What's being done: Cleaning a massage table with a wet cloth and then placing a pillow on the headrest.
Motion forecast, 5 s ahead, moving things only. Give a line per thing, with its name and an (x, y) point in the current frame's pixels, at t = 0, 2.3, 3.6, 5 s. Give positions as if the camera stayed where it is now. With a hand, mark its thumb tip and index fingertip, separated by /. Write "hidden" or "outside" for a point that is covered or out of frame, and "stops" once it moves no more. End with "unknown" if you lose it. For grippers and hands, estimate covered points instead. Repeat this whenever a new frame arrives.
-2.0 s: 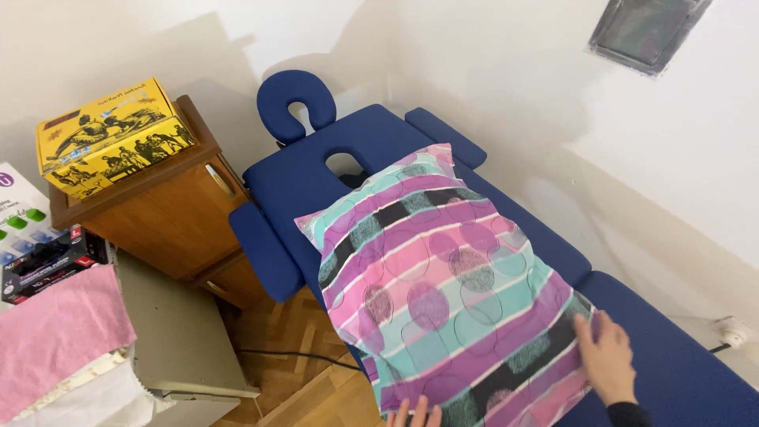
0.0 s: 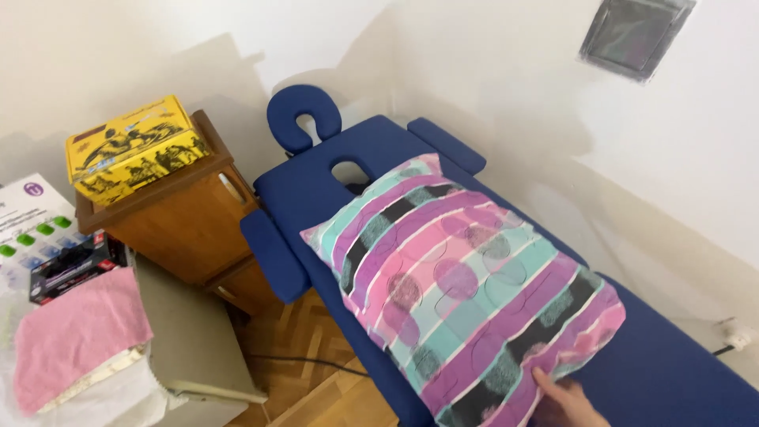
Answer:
pink, purple and teal striped pillow: (460, 291) (415, 255) (414, 243) (325, 145)
left hand: (360, 413)/(345, 401) (291, 265)/(262, 251) (374, 235)/(364, 209) (248, 149)/(244, 154)
right hand: (535, 369)/(525, 367) (531, 213)/(544, 206) (447, 219)/(447, 194) (375, 63)/(383, 67)

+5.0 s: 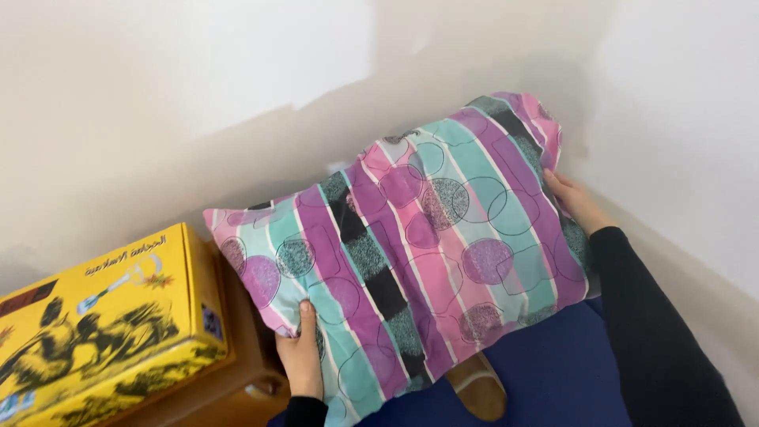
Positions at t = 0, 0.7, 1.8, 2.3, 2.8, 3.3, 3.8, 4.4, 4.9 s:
pink, purple and teal striped pillow: (409, 249) (411, 292) (419, 288) (423, 280) (422, 253) (422, 253) (422, 253) hidden hidden
left hand: (306, 305)/(297, 300) (286, 359)/(294, 373) (341, 365)/(324, 341) unknown
right hand: (545, 173)/(542, 169) (534, 215)/(541, 227) (524, 234)/(524, 213) (588, 301)/(591, 289) outside outside outside outside outside

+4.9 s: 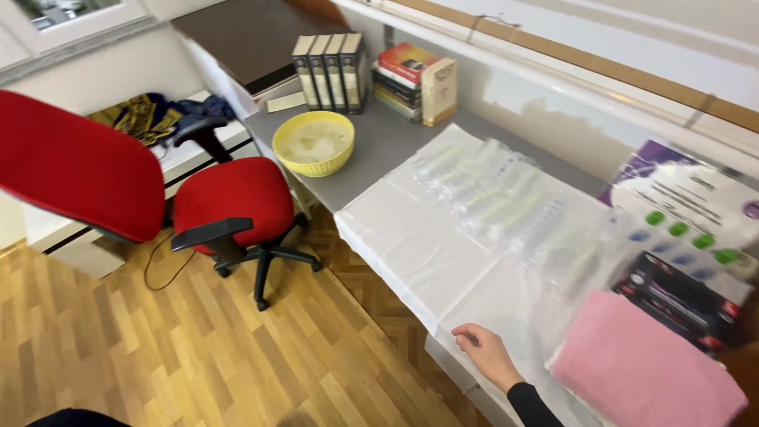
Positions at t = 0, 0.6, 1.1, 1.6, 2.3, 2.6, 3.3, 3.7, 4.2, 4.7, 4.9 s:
blue cleaning cloth: hidden (336, 310) (325, 206) (300, 136) (317, 160) (312, 176) (296, 144) (306, 139) stops
right hand: (460, 338)/(451, 337) (383, 289)/(379, 282) (332, 191)/(332, 190) (319, 117)/(324, 110) (320, 170)/(315, 149) (328, 181)/(331, 170) (314, 122)/(326, 148) (318, 135)/(318, 142) (295, 138)/(298, 144) (293, 148)/(304, 146) (298, 155)/(305, 148)

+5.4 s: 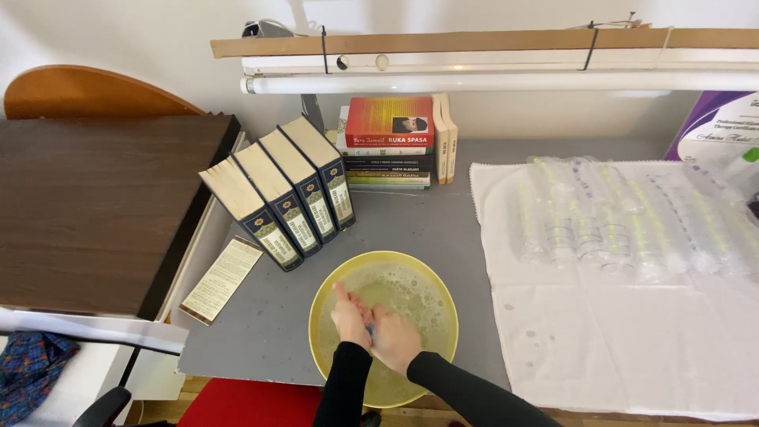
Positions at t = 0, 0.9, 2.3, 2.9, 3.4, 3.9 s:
blue cleaning cloth: (369, 326) (368, 335) (379, 298) (474, 369) (553, 407) (560, 418)
left hand: (336, 284)/(349, 308) (337, 305)/(343, 319) (348, 276)/(346, 277) (416, 333)/(421, 314) (503, 337)/(524, 337) (517, 360)/(530, 386)
right hand: (370, 335)/(376, 326) (365, 336)/(375, 326) (438, 260)/(435, 283) (462, 302)/(461, 339) (560, 344)/(518, 359) (561, 369)/(548, 385)

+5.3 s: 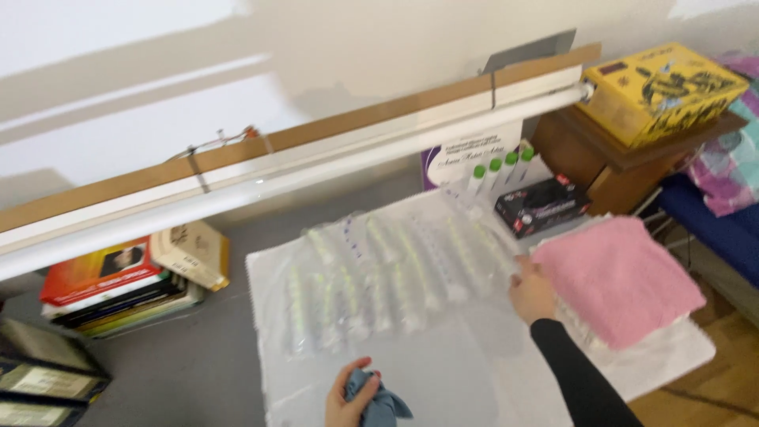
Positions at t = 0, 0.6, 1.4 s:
blue cleaning cloth: (377, 401) (458, 362) (357, 299)
clear plastic pack of cupping cups: (490, 243) (498, 232) (458, 196)
left hand: (377, 375)/(369, 361) (457, 336)/(450, 334) (364, 261)/(354, 264)
right hand: (515, 279)/(515, 256) (509, 276)/(504, 251) (454, 221)/(475, 207)

